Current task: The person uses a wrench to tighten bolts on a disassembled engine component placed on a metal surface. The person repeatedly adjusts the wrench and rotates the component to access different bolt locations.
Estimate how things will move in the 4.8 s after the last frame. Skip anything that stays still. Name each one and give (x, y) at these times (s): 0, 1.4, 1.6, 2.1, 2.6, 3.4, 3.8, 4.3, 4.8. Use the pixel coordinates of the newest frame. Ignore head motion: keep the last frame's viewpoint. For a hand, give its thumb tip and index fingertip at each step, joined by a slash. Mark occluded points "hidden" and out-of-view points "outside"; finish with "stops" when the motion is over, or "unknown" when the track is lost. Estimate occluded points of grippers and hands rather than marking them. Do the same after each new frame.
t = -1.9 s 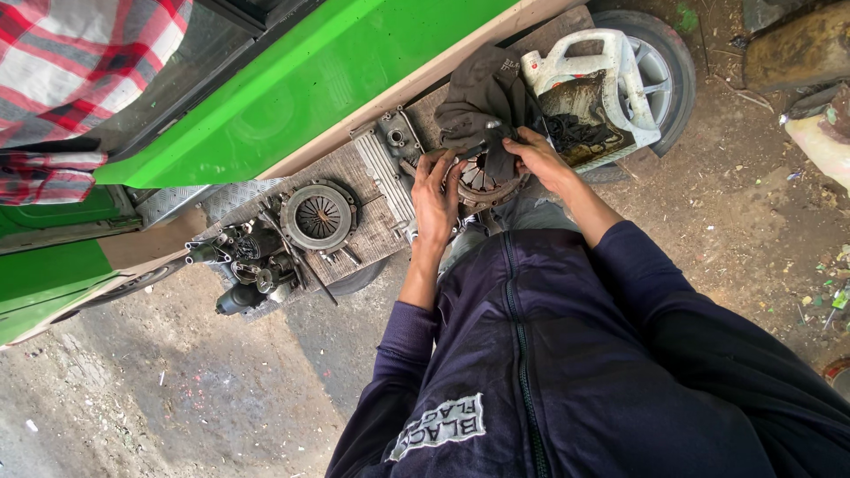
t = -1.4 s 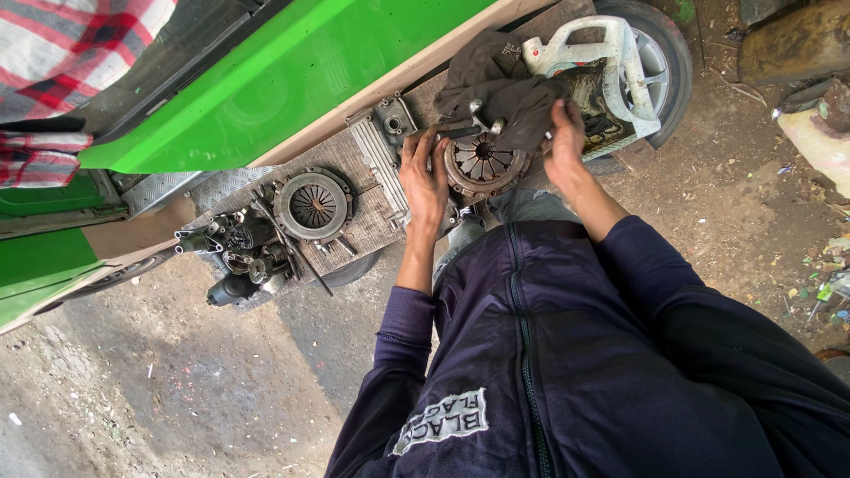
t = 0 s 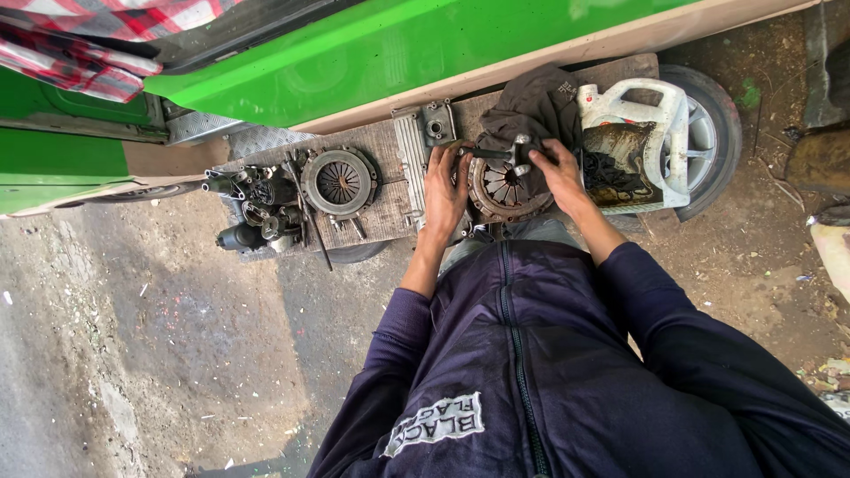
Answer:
steel shaft with fork arms: (494, 154) (445, 173) (441, 171) (447, 173) (448, 174) (494, 136) (505, 146) (481, 168) (465, 161)
dark rag: (534, 113) (519, 130) (517, 126) (523, 130) (526, 129) (544, 133) (540, 131) (549, 135) (524, 141)
left hand: (467, 155)/(464, 141) (399, 178)/(401, 173) (397, 176)/(398, 178) (401, 173)/(400, 183) (402, 174)/(402, 182) (497, 137)/(483, 133) (489, 134)/(475, 127) (456, 156)/(443, 145) (424, 136)/(410, 134)
right hand: (528, 153)/(532, 146) (493, 177)/(491, 162) (494, 177)/(493, 165) (497, 177)/(498, 162) (504, 176)/(503, 156) (602, 153)/(615, 140) (583, 181)/(598, 169) (613, 143)/(638, 134) (562, 165)/(577, 153)

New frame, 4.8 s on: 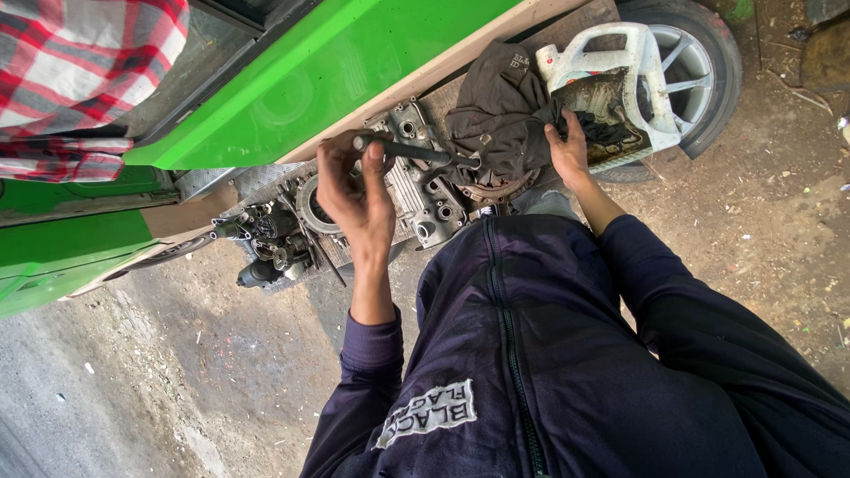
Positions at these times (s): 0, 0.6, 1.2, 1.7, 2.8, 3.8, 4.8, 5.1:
steel shaft with fork arms: (422, 154) (459, 133) (424, 165) (426, 170) (428, 179) (435, 182) (452, 126) (484, 138)
dark rag: (502, 113) (498, 105) (496, 108) (494, 113) (492, 104) (497, 114) (497, 98) (485, 104)
left hand: (374, 141)/(362, 142) (412, 131)/(403, 134) (364, 189)/(363, 191) (369, 201)/(367, 204) (376, 215)/(378, 223) (380, 217)/(383, 223) (439, 135)/(427, 138) (488, 186)/(486, 172)
right hand: (546, 127)/(559, 110) (515, 146)/(520, 133) (476, 150)/(477, 135) (485, 131)/(481, 127) (484, 141)/(477, 130) (502, 131)/(497, 118) (524, 146)/(518, 131) (527, 106)/(520, 90)

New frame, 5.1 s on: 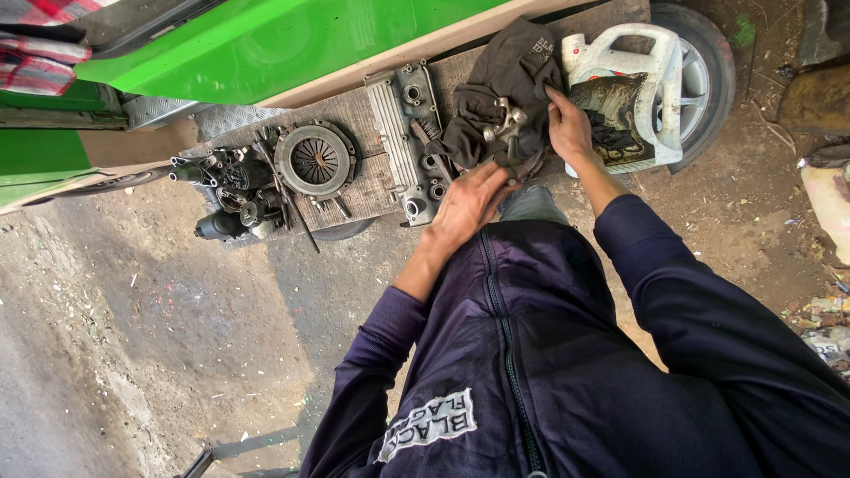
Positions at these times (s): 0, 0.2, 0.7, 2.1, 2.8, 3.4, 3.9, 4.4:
steel shaft with fork arms: (511, 139) (516, 147) (497, 140) (459, 141) (456, 147) (467, 147) (464, 137) (466, 149)
left hand: (506, 191)/(507, 176) (509, 209)/(514, 192) (479, 198)/(481, 182) (424, 170)/(421, 157) (424, 171)/(422, 157) (435, 172)/(432, 158) (431, 165)/(429, 151) (440, 173)/(438, 157)
right hand: (551, 105)/(547, 85) (534, 101)/(512, 93) (534, 102)/(518, 84) (504, 112)/(507, 99) (510, 123)/(520, 117) (525, 135)/(527, 117) (515, 119)/(522, 119) (538, 124)/(542, 106)

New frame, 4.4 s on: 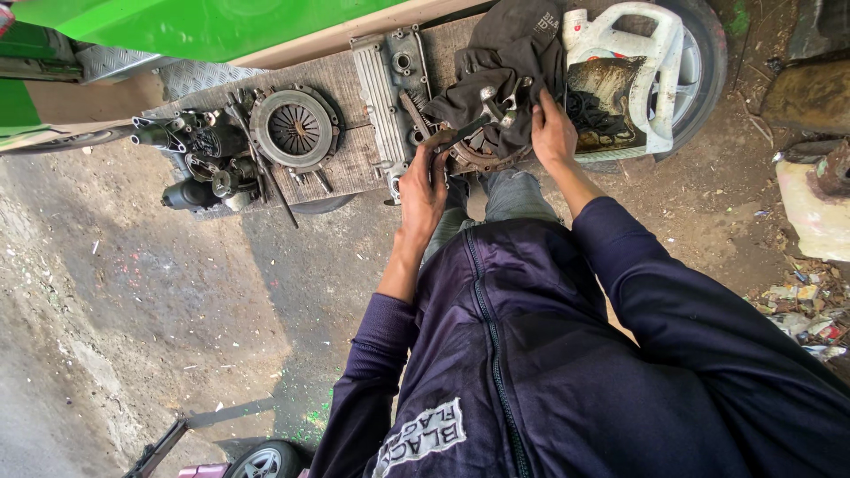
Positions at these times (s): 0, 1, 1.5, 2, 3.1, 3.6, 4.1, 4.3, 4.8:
steel shaft with fork arms: (471, 127) (484, 134) (476, 126) (451, 111) (452, 88) (350, 60) (388, 76) (406, 68) (439, 23)
dark rag: (505, 73) (502, 82) (506, 78) (509, 67) (510, 65) (571, 38) (633, 10) (618, 14) (632, 18)
left hand: (443, 152)/(442, 135) (460, 159)/(462, 138) (449, 149)/(444, 132) (404, 125)/(398, 114) (414, 80)/(401, 68) (302, 28)/(282, 12) (368, 52)/(357, 38) (391, 46)/(380, 29) (421, 10)/outside
right hand: (536, 107)/(542, 87) (505, 127)/(513, 138) (538, 122)/(546, 109) (533, 138)/(540, 126) (546, 56)/(558, 45) unknown

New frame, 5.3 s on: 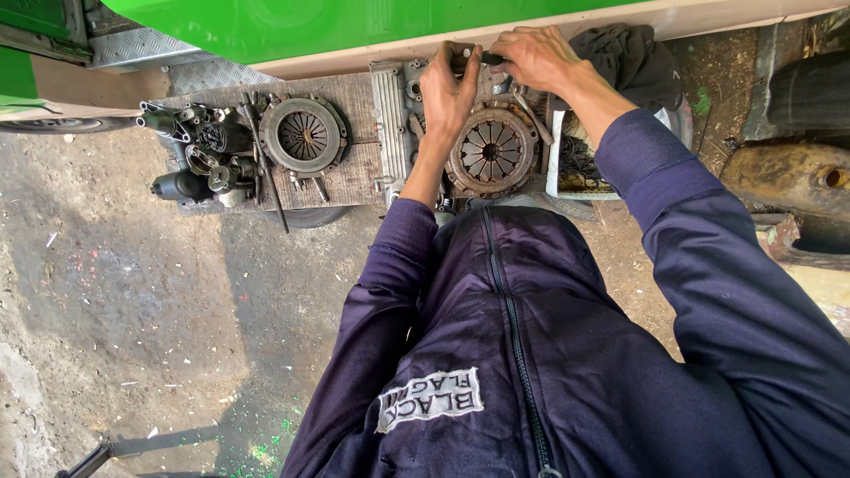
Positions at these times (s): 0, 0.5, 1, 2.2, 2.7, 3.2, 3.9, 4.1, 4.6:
steel shaft with fork arms: (489, 57) (486, 79) (484, 93) (477, 83) stops
wire brush: (418, 131) (418, 131) (418, 131) (418, 131) (418, 131) (434, 149) (437, 149) (424, 149) (401, 144)
short metal rod: (533, 116) (533, 116) (533, 116) (533, 116) (533, 116) (537, 118) (464, 145) (445, 159) (422, 156)
left hand: (477, 47)/(465, 53) (465, 80)/(456, 84) (386, 183)/(378, 181) (402, 232)/(401, 231) (448, 180)/(432, 172) (450, 176)/(430, 173) (451, 171)/(443, 169) (439, 168)/(432, 166) (425, 169)/(416, 163)
right hand: (510, 68)/(495, 46) (500, 90)/(491, 75) (478, 96)/(478, 90) (524, 140)/(538, 121) (554, 148)/(554, 147) (546, 157)/(556, 152) (472, 179)/(481, 173) (450, 182)/(458, 172) (425, 182)/(436, 172)

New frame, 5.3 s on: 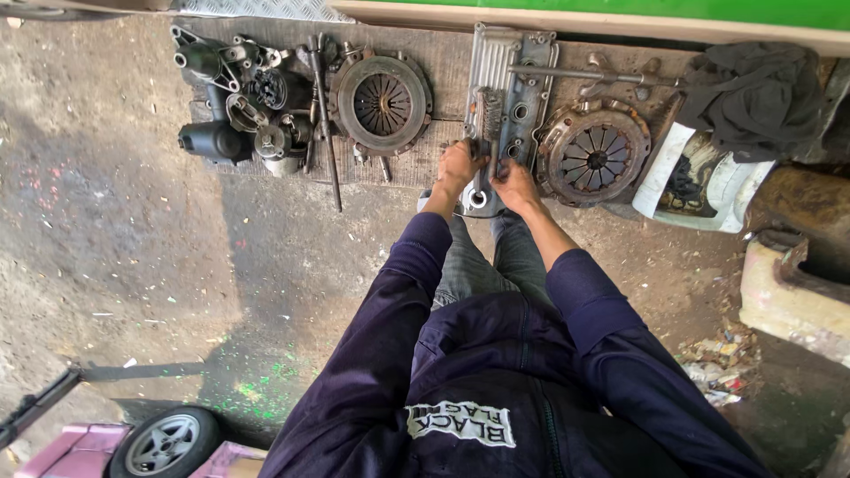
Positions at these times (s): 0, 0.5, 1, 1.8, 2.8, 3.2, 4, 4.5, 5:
wire brush: (487, 126) (479, 109) (470, 91) stops
short metal rod: (494, 153) (485, 115) (485, 115) (485, 115) (485, 115) (485, 115) (485, 115) hidden hidden
long steel selector rod: (327, 126) (327, 126) (327, 126) (289, 81) (273, 75) (364, 105) (465, 57) (472, 66) (490, 74)
left hand: (483, 161)/(469, 146) (476, 154)/(459, 135) (379, 143)/(364, 137) (322, 134)/(326, 152) (317, 145)/(324, 161) (362, 176)/(358, 189) (417, 127)/(404, 140) (413, 131)/(399, 153) (427, 132)/(414, 153)
right hand: (489, 181)/(499, 165) (494, 175)/(503, 155) (465, 164)/(472, 146) (340, 141)/(349, 135) (315, 132)/(321, 129) (377, 163)/(380, 162) (441, 116)/(480, 93) (457, 99)/(492, 78) (460, 93)/(492, 84)

